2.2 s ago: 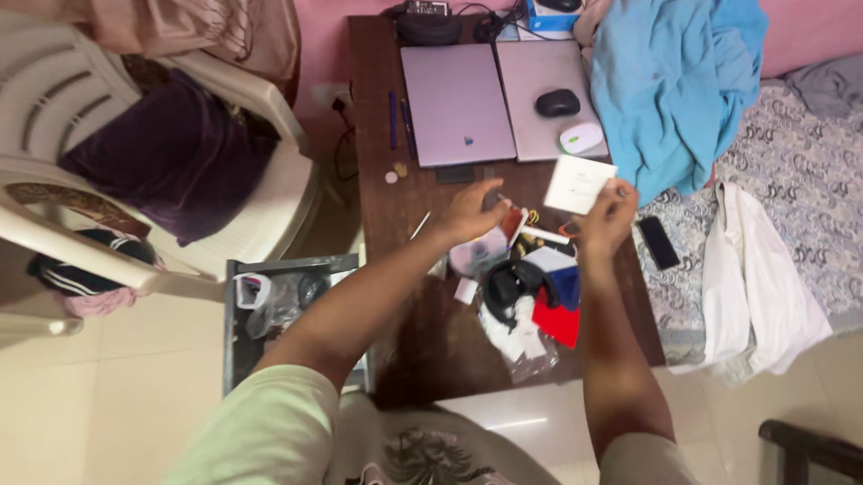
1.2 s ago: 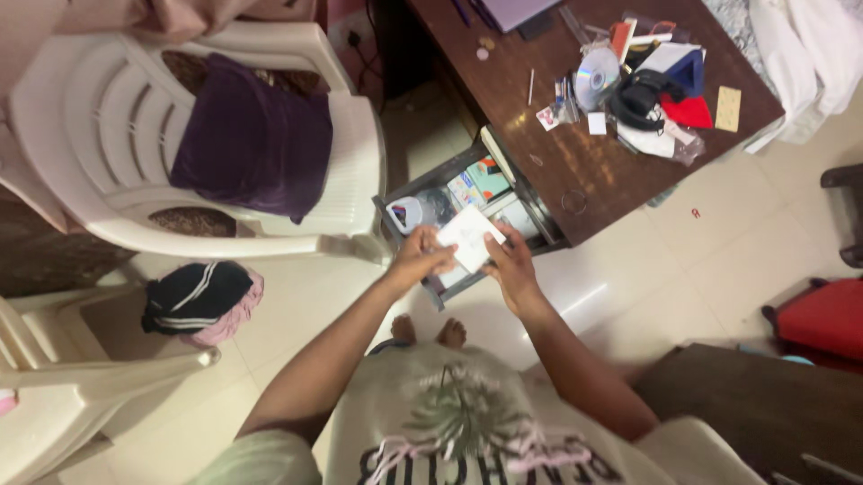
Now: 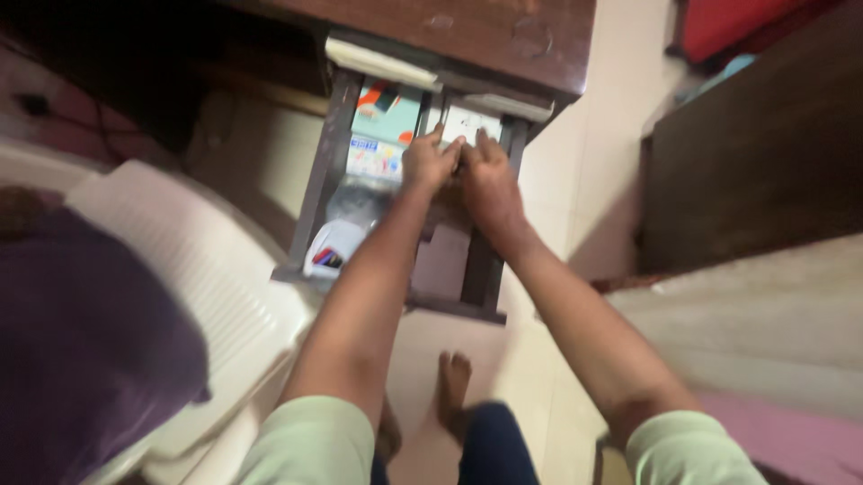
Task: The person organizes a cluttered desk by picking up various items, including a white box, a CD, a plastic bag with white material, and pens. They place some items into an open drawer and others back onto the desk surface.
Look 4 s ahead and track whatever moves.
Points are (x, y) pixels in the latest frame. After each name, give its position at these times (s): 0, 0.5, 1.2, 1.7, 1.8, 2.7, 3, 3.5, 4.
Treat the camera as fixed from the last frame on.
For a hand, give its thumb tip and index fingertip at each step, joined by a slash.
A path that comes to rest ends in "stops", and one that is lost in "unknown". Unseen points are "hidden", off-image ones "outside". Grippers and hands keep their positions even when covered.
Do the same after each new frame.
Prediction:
small white box: (471, 131) (496, 119) (496, 119) hidden hidden hidden hidden hidden hidden
left hand: (457, 143)/(439, 131) (459, 158)/(459, 145) (451, 109)/(432, 95) (503, 81)/(477, 75) (517, 57)/(492, 49) outside outside outside outside
right hand: (466, 173)/(464, 152) (476, 191)/(467, 145) (524, 74)/(502, 56) outside outside outside outside outside outside

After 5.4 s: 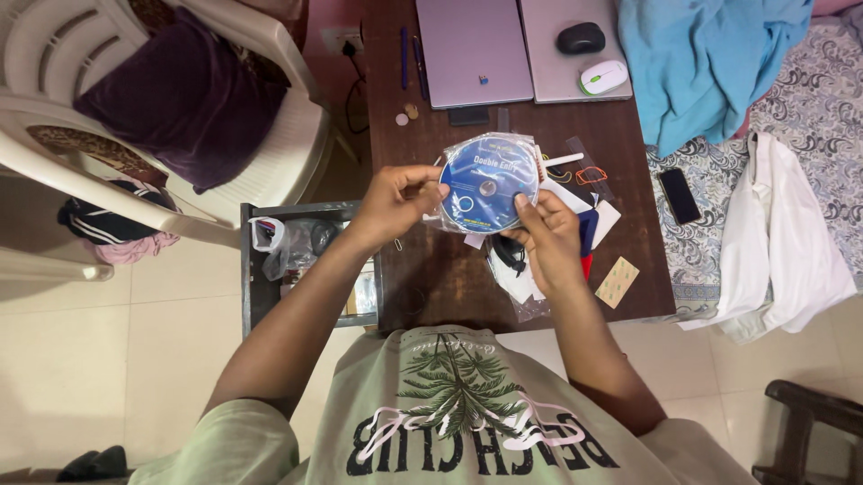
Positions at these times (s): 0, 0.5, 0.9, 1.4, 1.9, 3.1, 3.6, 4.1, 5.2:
blue CD in clear sleeve: (487, 186) (488, 189) (495, 202) (497, 125) (473, 62) (468, 47) stops
small white remote with black back: (468, 116) (468, 116) (468, 116) (468, 116) (468, 116) (465, 110) (455, 140) (435, 160) (442, 139)
steel ruler: (504, 120) (504, 120) (504, 120) (504, 120) (504, 120) (504, 120) (504, 120) (501, 130) (455, 206)
left hand: (445, 190)/(453, 177) (440, 182)/(452, 181) (452, 190)/(456, 191) (392, 235)/(399, 232) (345, 247)/(356, 245) (465, 138)/(466, 113) (439, 150)/(440, 146) (422, 169)/(424, 168) (459, 198)/(461, 197)
right hand: (521, 199)/(515, 196) (520, 201)/(519, 199) (506, 212)/(510, 191) (506, 130)/(510, 126) (506, 75)/(503, 70) (554, 253)/(551, 244) (551, 236)/(547, 229) (495, 162)/(501, 154) (594, 175)/(613, 167)

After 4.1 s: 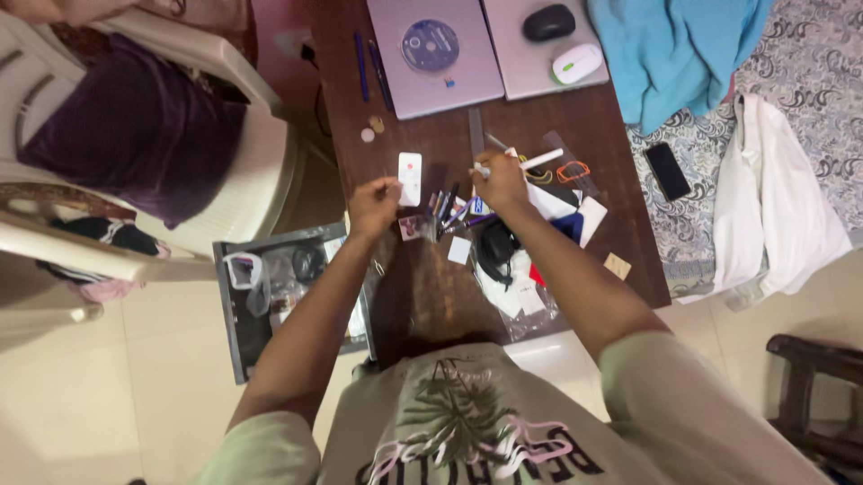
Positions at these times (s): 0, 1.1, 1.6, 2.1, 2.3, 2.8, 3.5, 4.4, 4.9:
small white remote with black back: (410, 178) (415, 152) stops
steel ruler: (476, 139) (437, 226) (435, 265) (428, 279) stops
clear plastic ruler: (569, 162) (568, 160) (628, 181) (611, 213) stops
colorful stationery pack: (481, 205) (481, 205) (481, 205) (486, 192) (490, 195) (468, 198) (423, 165) (313, 267) (337, 254)
plastic bag with white mask: (515, 294) (515, 294) (515, 294) (515, 294) (515, 294) (515, 294) (524, 295) (497, 300) (497, 300)
left hand: (397, 189)/(400, 187) (440, 216)/(442, 213) (423, 261)/(419, 248) (468, 194)/(475, 162) (483, 193)/(491, 162) (458, 194)/(456, 171) (409, 165)/(408, 144) (306, 263)/(307, 247) (334, 261)/(334, 248)
right hand: (474, 172)/(479, 163) (578, 172)/(599, 163) (631, 215)/(642, 214) (616, 262)/(624, 252) (617, 309)/(625, 297) (538, 318)/(550, 313) (545, 296)/(553, 277) (351, 303)/(341, 294) (341, 289)/(328, 256)

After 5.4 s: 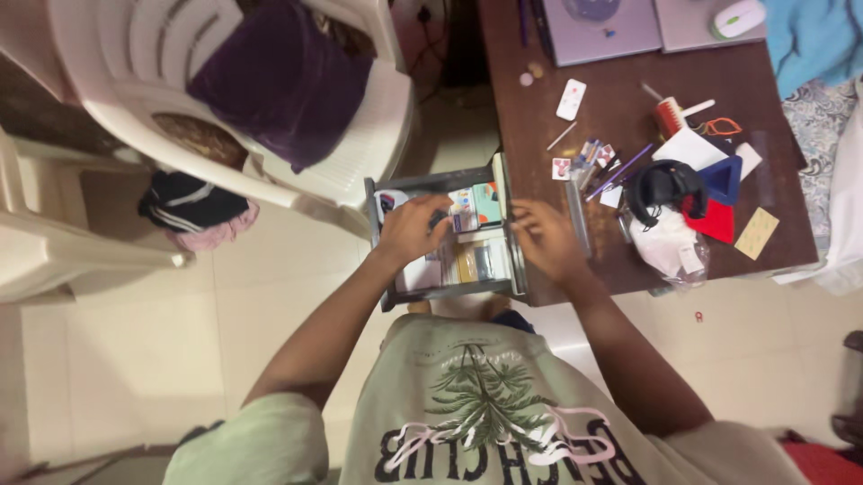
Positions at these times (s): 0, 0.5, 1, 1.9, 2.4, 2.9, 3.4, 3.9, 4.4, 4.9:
plastic bag with white mask: (670, 248) (670, 248) (664, 249) (719, 195) (684, 154) (695, 165) (664, 152) (663, 156) (677, 144) (665, 148)
left hand: (448, 222)/(448, 204) (619, 214)/(609, 201) (634, 227)/(612, 223) (727, 161)/(731, 152) (637, 139)/(645, 131) (668, 147)/(660, 140) (667, 116)/(640, 107) (691, 124)/(672, 126) (708, 104)/(705, 84) (633, 113)/(641, 84)
right hand: (515, 229)/(514, 205) (684, 232)/(718, 219) (688, 248)/(692, 235) (729, 190)/(720, 169) (707, 142)/(705, 145) (733, 117)/(728, 118) (663, 191)/(658, 176) (658, 185)/(669, 179) (650, 182)/(648, 164) (660, 180)/(658, 165)

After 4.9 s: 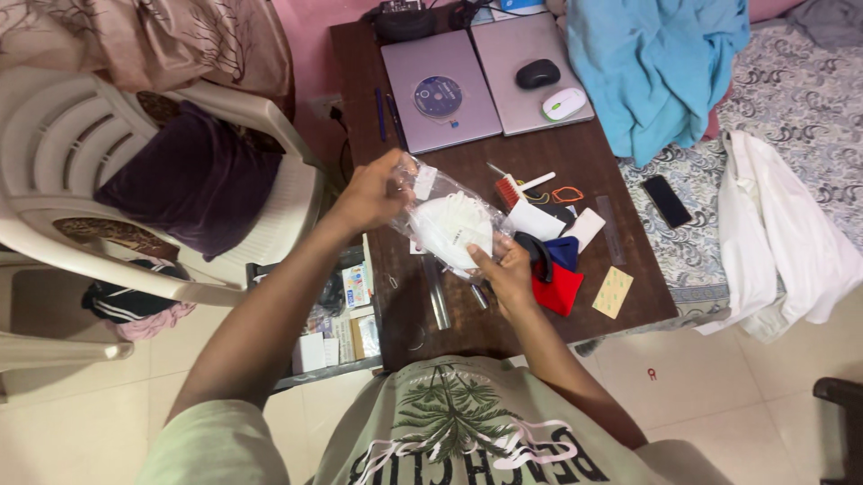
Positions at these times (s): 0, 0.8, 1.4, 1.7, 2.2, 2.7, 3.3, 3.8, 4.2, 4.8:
plastic bag with white mask: (450, 222) (450, 225) (448, 218) (435, 231) (430, 258) (423, 267) (414, 257) (428, 258) (432, 268) (431, 236)
left hand: (410, 195)/(411, 171) (427, 237)/(417, 186) (423, 227)/(428, 209) (416, 255)/(420, 243) (411, 302)/(416, 283) (380, 289)/(396, 298) (407, 300)/(409, 291) (423, 302)/(421, 287) (409, 313)/(409, 300) (372, 250)/(392, 239)
right hand: (470, 249)/(475, 234) (461, 225)/(465, 216) (479, 222)/(478, 210) (468, 259)/(466, 253) (469, 299)/(455, 288) (458, 300)/(460, 282) (429, 279)/(430, 269) (449, 275)/(446, 264) (478, 238)/(474, 246) (479, 257)/(476, 259)

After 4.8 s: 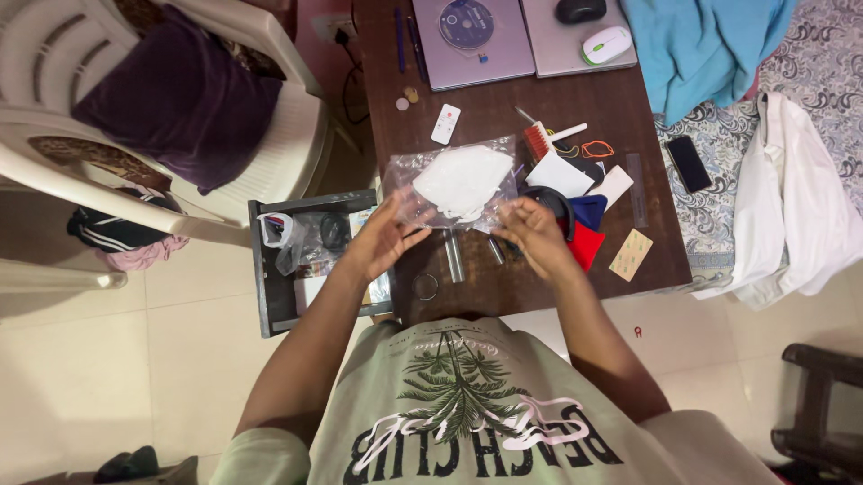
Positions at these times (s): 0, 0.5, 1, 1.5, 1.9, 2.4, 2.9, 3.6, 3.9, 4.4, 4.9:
plastic bag with white mask: (456, 185) (453, 194) (444, 212) (431, 215) (433, 199) (455, 209) (463, 220) (446, 212) (449, 215) (413, 182) (446, 180)
left hand: (394, 196)/(413, 186) (407, 193)/(406, 178) (436, 201)/(449, 191) (370, 180)/(364, 166) (400, 220)/(400, 196) (432, 253)/(419, 205) (437, 260)/(435, 221) (429, 227)/(426, 206) (439, 237)/(441, 215) (409, 208)/(407, 193) (402, 207)/(408, 200)
right hand: (505, 211)/(501, 213) (520, 218)/(533, 196) (459, 210)/(458, 191) (485, 210)/(467, 208) (522, 178)/(483, 197) (491, 218)/(493, 221) (494, 209)/(490, 213) (503, 204)/(485, 203) (479, 219)/(472, 221) (574, 171)/(561, 162) (485, 196)/(480, 190)

